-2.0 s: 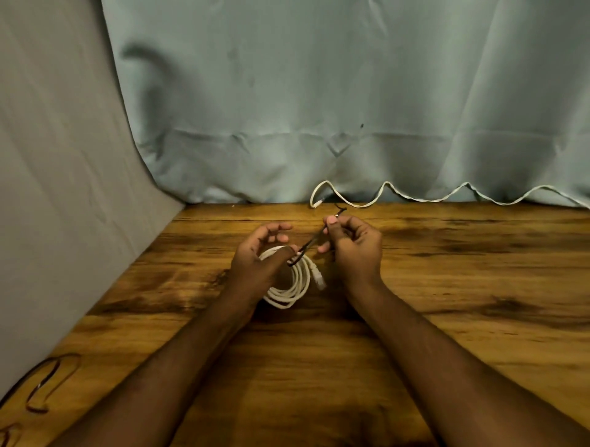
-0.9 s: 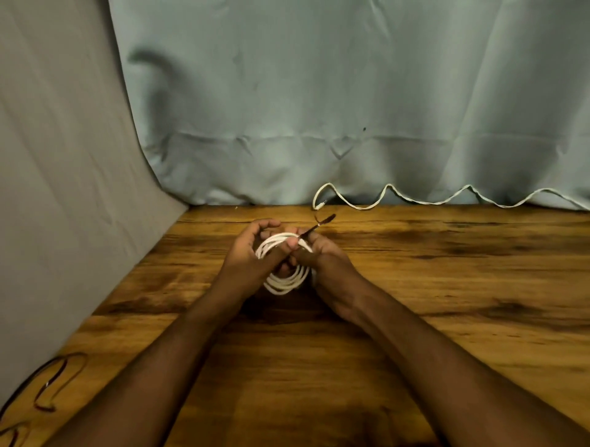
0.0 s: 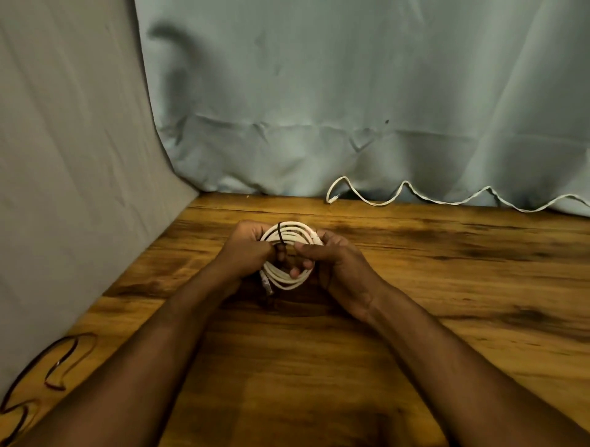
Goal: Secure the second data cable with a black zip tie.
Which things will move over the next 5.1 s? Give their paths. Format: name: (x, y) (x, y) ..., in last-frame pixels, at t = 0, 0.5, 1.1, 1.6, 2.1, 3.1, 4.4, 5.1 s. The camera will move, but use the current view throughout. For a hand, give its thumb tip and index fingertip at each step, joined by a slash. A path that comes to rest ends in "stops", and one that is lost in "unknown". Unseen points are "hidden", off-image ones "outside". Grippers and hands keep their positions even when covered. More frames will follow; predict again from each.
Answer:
coiled white data cable: (289, 255) (303, 271) (332, 291) (344, 279) (342, 271) (312, 265) stops
black zip tie: (280, 234) (301, 240) (337, 229) (348, 225) (348, 223) (305, 248) (321, 248) (330, 243)
left hand: (277, 261)/(289, 255) (293, 255)/(306, 255) (325, 275)/(339, 253) (341, 265)/(343, 241) (346, 253)/(341, 233) (308, 239)/(310, 243) (310, 241)/(314, 229) (314, 243)/(312, 240)
right hand: (294, 249)/(286, 243) (307, 220)/(288, 251) (336, 208)/(342, 219) (347, 211)/(352, 219) (352, 204)/(353, 211) (316, 251)/(320, 222) (315, 233)/(313, 235) (331, 227)/(329, 235)

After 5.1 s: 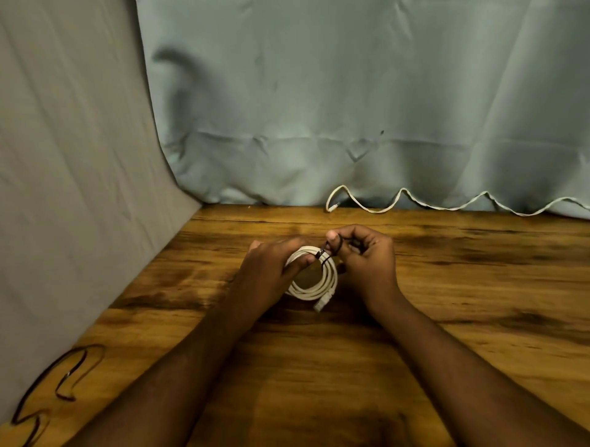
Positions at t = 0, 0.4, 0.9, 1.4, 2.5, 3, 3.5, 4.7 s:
coiled white data cable: (313, 274) (314, 275) (325, 274) (312, 274) (322, 284) (325, 279) (315, 265) (302, 264)
black zip tie: (330, 251) (332, 246) (332, 253) (311, 250) (327, 241) (329, 256) (315, 236) (301, 243)
left hand: (314, 252)/(312, 249) (322, 257)/(320, 248) (323, 252)/(330, 240) (309, 252)/(310, 252) (325, 260)/(331, 250) (324, 253)/(325, 246) (311, 239)/(314, 232) (299, 238)/(303, 240)
right hand: (331, 235)/(329, 243) (329, 234)/(329, 250) (319, 255)/(310, 247) (311, 263)/(319, 229) (321, 233)/(328, 239) (320, 247)/(312, 251) (333, 229)/(333, 237) (305, 260)/(305, 245)

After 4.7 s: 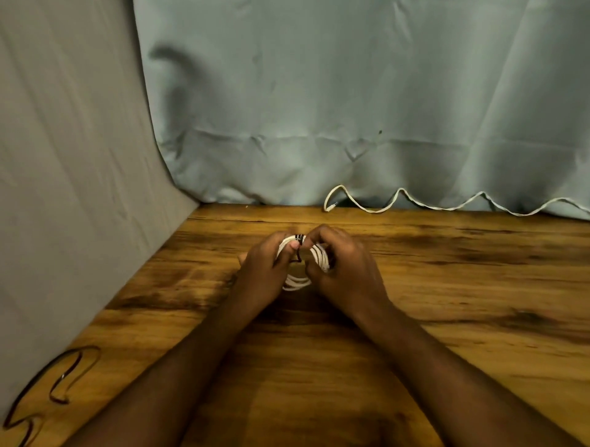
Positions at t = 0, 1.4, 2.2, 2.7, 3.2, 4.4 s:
coiled white data cable: (301, 264) (315, 276) (296, 250) (298, 247) (296, 245) (297, 257)
black zip tie: (300, 243) (311, 238) (302, 228) (309, 232) (308, 233) (306, 237)
left hand: (297, 238)/(301, 240) (311, 250)/(314, 237) (294, 237)/(295, 220) (303, 242)/(302, 225) (303, 243)/(304, 228) (301, 243)/(300, 230)
right hand: (303, 260)/(303, 245) (312, 240)/(316, 226) (309, 232)/(313, 220) (319, 237)/(322, 234) (318, 237)/(319, 236) (313, 241)/(314, 236)

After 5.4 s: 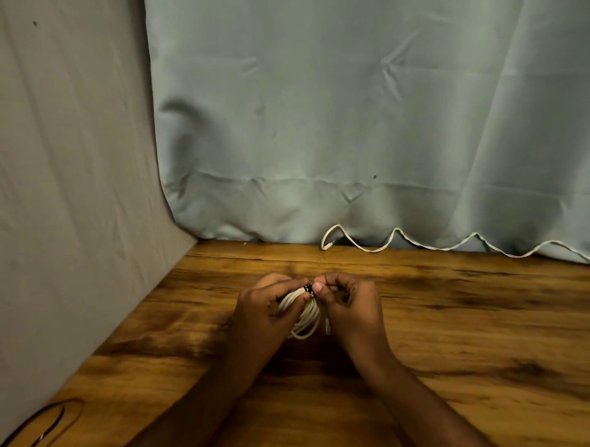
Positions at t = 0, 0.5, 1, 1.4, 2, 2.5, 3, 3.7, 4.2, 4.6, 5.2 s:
coiled white data cable: (301, 312) (295, 301) (297, 299) (294, 305) (293, 303) (293, 299) (294, 300) (291, 302) (292, 306) (291, 305) (285, 296)
black zip tie: (309, 288) (301, 277) (303, 274) (302, 281) (305, 282) (307, 281) (304, 282) hidden hidden hidden (285, 268)
left hand: (307, 293)/(307, 278) (297, 284)/(293, 270) (298, 282)/(295, 267) (298, 288)/(294, 272) (300, 292)/(297, 271) (303, 291)/(298, 275) (305, 291)/(300, 276) (315, 293)/(315, 284) (306, 301)/(316, 286) (310, 302)/(313, 296) (288, 277)/(282, 262)
right hand: (315, 283)/(312, 284) (313, 285)/(314, 275) (313, 275)/(315, 268) (311, 282)/(307, 279) (316, 280)/(312, 276) (314, 285)/(313, 279) (304, 283)/(308, 280) (307, 292)/(313, 305) (304, 288)/(307, 297) (304, 289)/(307, 315) (307, 295)/(302, 295)

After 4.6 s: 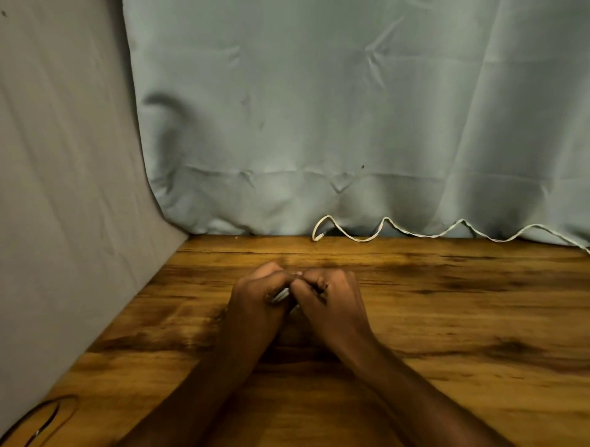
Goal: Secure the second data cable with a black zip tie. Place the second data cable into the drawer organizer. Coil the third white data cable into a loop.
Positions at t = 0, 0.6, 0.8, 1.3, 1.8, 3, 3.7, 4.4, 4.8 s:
coiled white data cable: (282, 295) (276, 287) (292, 275) (299, 279) (388, 307) hidden hidden hidden hidden
black zip tie: hidden (276, 259) (290, 252) (298, 254) (384, 277) hidden hidden hidden hidden
left hand: (301, 290)/(303, 285) (279, 267)/(272, 253) (277, 267)/(268, 255) (286, 281)/(277, 266) (360, 304)/(359, 287) unknown
right hand: (295, 278)/(298, 303) (299, 284)/(293, 285) (309, 274)/(308, 266) (318, 278)/(313, 267) (416, 314)/(419, 312) unknown

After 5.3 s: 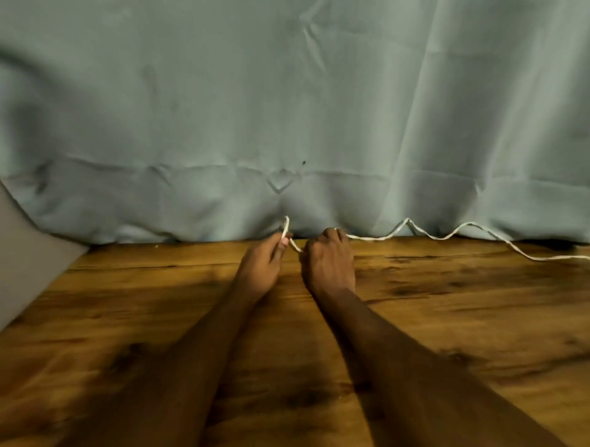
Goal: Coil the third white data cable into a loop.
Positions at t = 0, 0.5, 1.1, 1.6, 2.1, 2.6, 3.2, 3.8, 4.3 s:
kinked flat white data cable: (407, 220) (454, 284) (458, 312) (455, 317) (453, 313) (451, 307) (404, 287) (403, 316) (397, 301)
left hand: (284, 242)/(290, 237) (269, 281)/(289, 296) (281, 284)/(301, 301) (302, 270)/(300, 300) (280, 256)/(314, 263) (275, 266)/(296, 267) (243, 247)/(258, 253) (269, 271)/(284, 285) (277, 279)/(289, 295)
right hand: (308, 253)/(311, 257) (283, 287)/(279, 284) (288, 268)/(284, 275) (301, 257)/(297, 268) (309, 258)/(300, 262) (300, 273)/(290, 257) (286, 308)/(278, 294) (282, 279)/(279, 276) (294, 279)/(293, 273)

